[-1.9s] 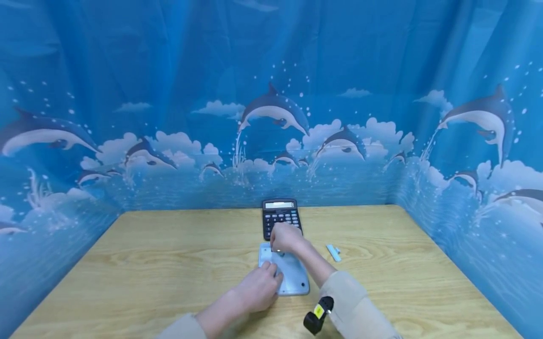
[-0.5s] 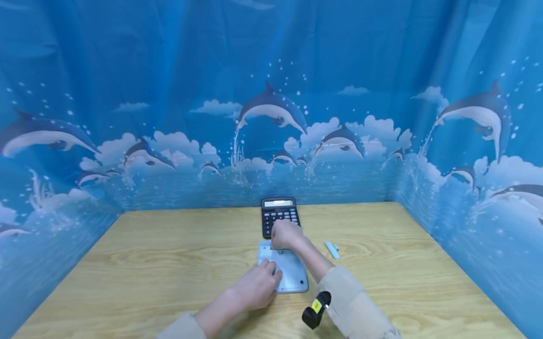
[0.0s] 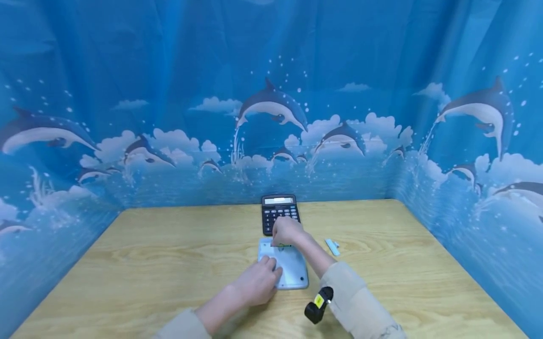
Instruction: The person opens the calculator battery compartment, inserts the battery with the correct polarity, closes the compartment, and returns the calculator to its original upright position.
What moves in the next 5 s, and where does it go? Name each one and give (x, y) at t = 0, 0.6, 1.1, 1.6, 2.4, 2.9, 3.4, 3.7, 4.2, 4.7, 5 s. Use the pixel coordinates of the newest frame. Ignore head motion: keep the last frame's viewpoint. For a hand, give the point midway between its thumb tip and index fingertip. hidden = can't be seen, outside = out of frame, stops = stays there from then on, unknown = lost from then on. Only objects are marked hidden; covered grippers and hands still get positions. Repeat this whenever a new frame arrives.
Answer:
right hand: (273, 246) (274, 246) (273, 244) (301, 234) (337, 253) (338, 247) (339, 247) (339, 249) stops

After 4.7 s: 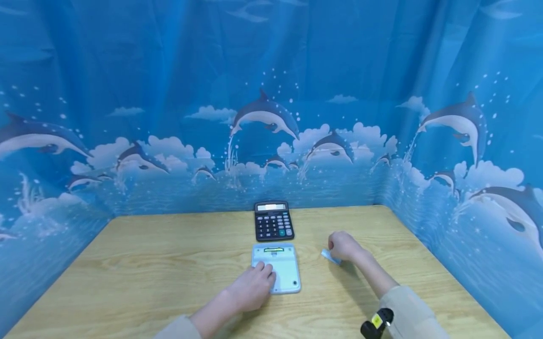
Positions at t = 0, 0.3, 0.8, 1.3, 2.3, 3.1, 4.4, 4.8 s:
light blue battery cover: (331, 257) (331, 255) (328, 255) (319, 248) (293, 237) (275, 240) (273, 245) (272, 245)
right hand: (335, 254) (333, 254) (331, 254) (326, 250) (296, 241) (278, 243) (270, 249) (270, 251)

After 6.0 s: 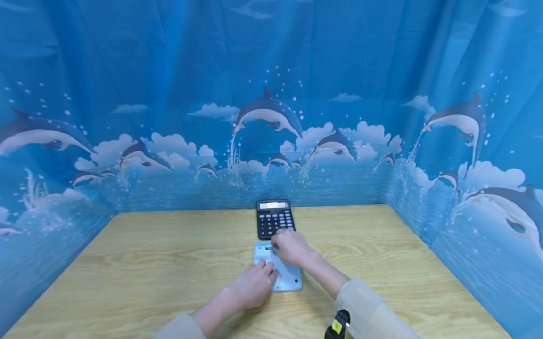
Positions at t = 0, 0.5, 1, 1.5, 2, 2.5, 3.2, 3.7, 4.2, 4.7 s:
left hand: (272, 281) (272, 280) (273, 281) (272, 281) (272, 281) (273, 282) (273, 282) (272, 282) (271, 282) (259, 263)

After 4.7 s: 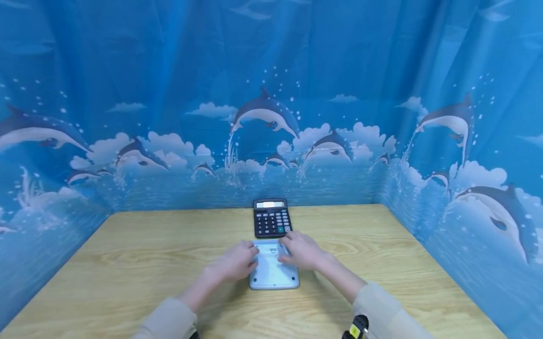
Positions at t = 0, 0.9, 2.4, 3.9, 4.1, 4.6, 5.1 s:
light blue calculator: (274, 265) (272, 265) (278, 261) (286, 250) (286, 248) (278, 243) (284, 236)
left hand: (257, 262) (249, 245) (259, 249) (264, 245) (263, 246) (256, 252) (252, 245)
right hand: (277, 252) (278, 276) (283, 272) (282, 262) (284, 257) (293, 246) (299, 233)

